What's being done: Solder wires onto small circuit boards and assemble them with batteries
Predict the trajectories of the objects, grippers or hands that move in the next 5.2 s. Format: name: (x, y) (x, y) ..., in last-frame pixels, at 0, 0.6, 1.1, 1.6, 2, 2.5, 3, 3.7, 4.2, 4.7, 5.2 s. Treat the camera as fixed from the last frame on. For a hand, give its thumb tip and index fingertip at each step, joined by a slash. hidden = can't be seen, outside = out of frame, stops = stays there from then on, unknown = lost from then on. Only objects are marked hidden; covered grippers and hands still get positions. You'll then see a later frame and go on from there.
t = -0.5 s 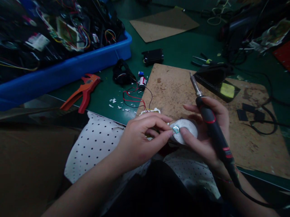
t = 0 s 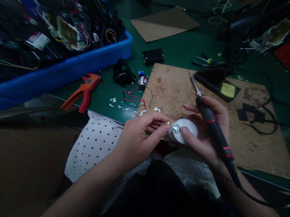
black and red soldering iron: (214, 130) (213, 129) (231, 127) (245, 129) (231, 133) (229, 133) (228, 133) (232, 133) (231, 134) (222, 131) (213, 128)
left hand: (169, 127)/(169, 125) (171, 134)/(171, 136) (171, 133)/(171, 137) (172, 133)/(171, 137) (170, 132)/(170, 137) (171, 132)/(171, 137) (170, 132)/(171, 136) (171, 132)/(171, 137) (171, 132)/(171, 137) (171, 134)/(171, 137) (170, 135)/(172, 137)
right hand: (181, 132)/(204, 100) (180, 131)/(202, 100) (196, 122)/(225, 97) (270, 125)/(234, 120) (240, 122)/(230, 132) (235, 122)/(228, 131) (234, 120)/(227, 131) (240, 122)/(232, 131) (239, 123)/(231, 133) unknown

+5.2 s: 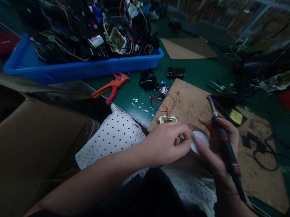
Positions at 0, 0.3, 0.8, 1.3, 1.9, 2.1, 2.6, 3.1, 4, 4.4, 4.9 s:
black and red soldering iron: (225, 145) (223, 144) (222, 146) (221, 144) (221, 143) (222, 143) (223, 142) (223, 141) (257, 149) (243, 156) (237, 154)
left hand: (187, 143)/(189, 145) (177, 127)/(179, 125) (175, 130)/(177, 130) (174, 130)/(174, 126) (184, 129)/(186, 128) (185, 132)/(185, 131) (187, 138)/(186, 137) (186, 142)/(187, 144) (186, 141)/(186, 144) stops
right hand: (193, 143)/(216, 122) (193, 142)/(214, 121) (192, 143)/(214, 122) (192, 144)/(214, 122) (192, 143)/(214, 122) (193, 143)/(214, 122) (193, 142)/(215, 122) (193, 142)/(215, 122) (281, 151)/(254, 132) (262, 152)/(241, 153) (246, 148)/(233, 151)

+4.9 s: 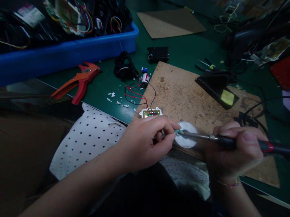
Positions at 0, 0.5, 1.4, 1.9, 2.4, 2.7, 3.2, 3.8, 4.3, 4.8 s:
black and red soldering iron: (232, 142) (231, 142) (231, 142) (233, 142) (251, 130) (217, 134) (216, 131) (215, 133) stops
left hand: (170, 136)/(170, 138) (169, 136)/(170, 138) (169, 137)/(169, 138) (168, 138)/(170, 139) (169, 137)/(170, 139) (171, 136)/(171, 139) (154, 120)/(153, 120) (164, 118)/(166, 119) (169, 128)/(171, 130) (168, 128)/(169, 129)
right hand: (242, 134)/(226, 139) (240, 134)/(227, 141) (239, 133)/(223, 139) (242, 133)/(229, 140) (253, 132)/(244, 120) (182, 135)/(211, 108) (182, 135)/(207, 107) stops

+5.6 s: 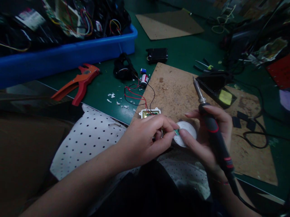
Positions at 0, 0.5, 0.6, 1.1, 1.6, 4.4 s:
black and red soldering iron: (215, 131) (238, 142) (245, 145) (231, 146) (229, 145) outside

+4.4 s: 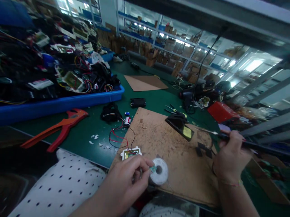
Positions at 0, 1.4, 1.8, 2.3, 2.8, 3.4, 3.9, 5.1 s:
black and red soldering iron: (231, 139) (203, 122) stops
small green circuit board: (153, 169) (151, 164) (151, 163) (150, 155) (152, 148) (155, 128) (153, 129) (155, 134)
white plastic housing with wired electronics: (131, 155) (131, 155) (131, 155) (130, 155) (130, 157) (139, 143) (142, 147) (144, 150)
black heat-shrink sleeve: hidden hidden hidden hidden (200, 152) (168, 126) (164, 129) (160, 129)
left hand: (145, 172)/(146, 177) (152, 171)/(149, 163) (152, 172)/(149, 162) (150, 167)/(147, 160) (152, 154)/(149, 153) (154, 132)/(154, 134) (151, 131)/(150, 136) (153, 133)/(151, 139)
right hand: (231, 130)/(218, 129) (214, 179)/(210, 173) outside/(191, 208) (199, 153)/(202, 149) (197, 154)/(196, 154) (170, 120)/(160, 122) (164, 132)/(160, 126) (163, 128)/(157, 128)

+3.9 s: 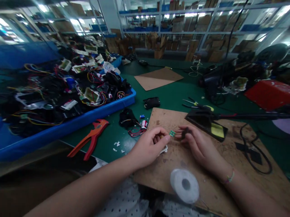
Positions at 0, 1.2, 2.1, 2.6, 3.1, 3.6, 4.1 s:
small green circuit board: (172, 133) (175, 140) (174, 137) (175, 139) (176, 143) hidden hidden
white plastic housing with wired electronics: (163, 148) (165, 152) (167, 155) (168, 156) (168, 158) (169, 157) (169, 154)
black heat-shrink sleeve: (186, 132) (181, 133) (182, 133) (185, 135) (186, 140) (184, 140) (184, 138)
left hand: (170, 137)/(170, 141) (173, 140)/(172, 146) (173, 136)/(171, 143) (174, 138)/(172, 144) (174, 141)/(172, 147) (174, 141)/(172, 147) (170, 145)/(171, 144)
right hand: (186, 136)/(180, 128) (184, 132)/(177, 131) (183, 138)/(176, 128) (182, 142)/(180, 130) (180, 146)/(182, 137) (178, 144)/(180, 138) (178, 142)/(179, 137)

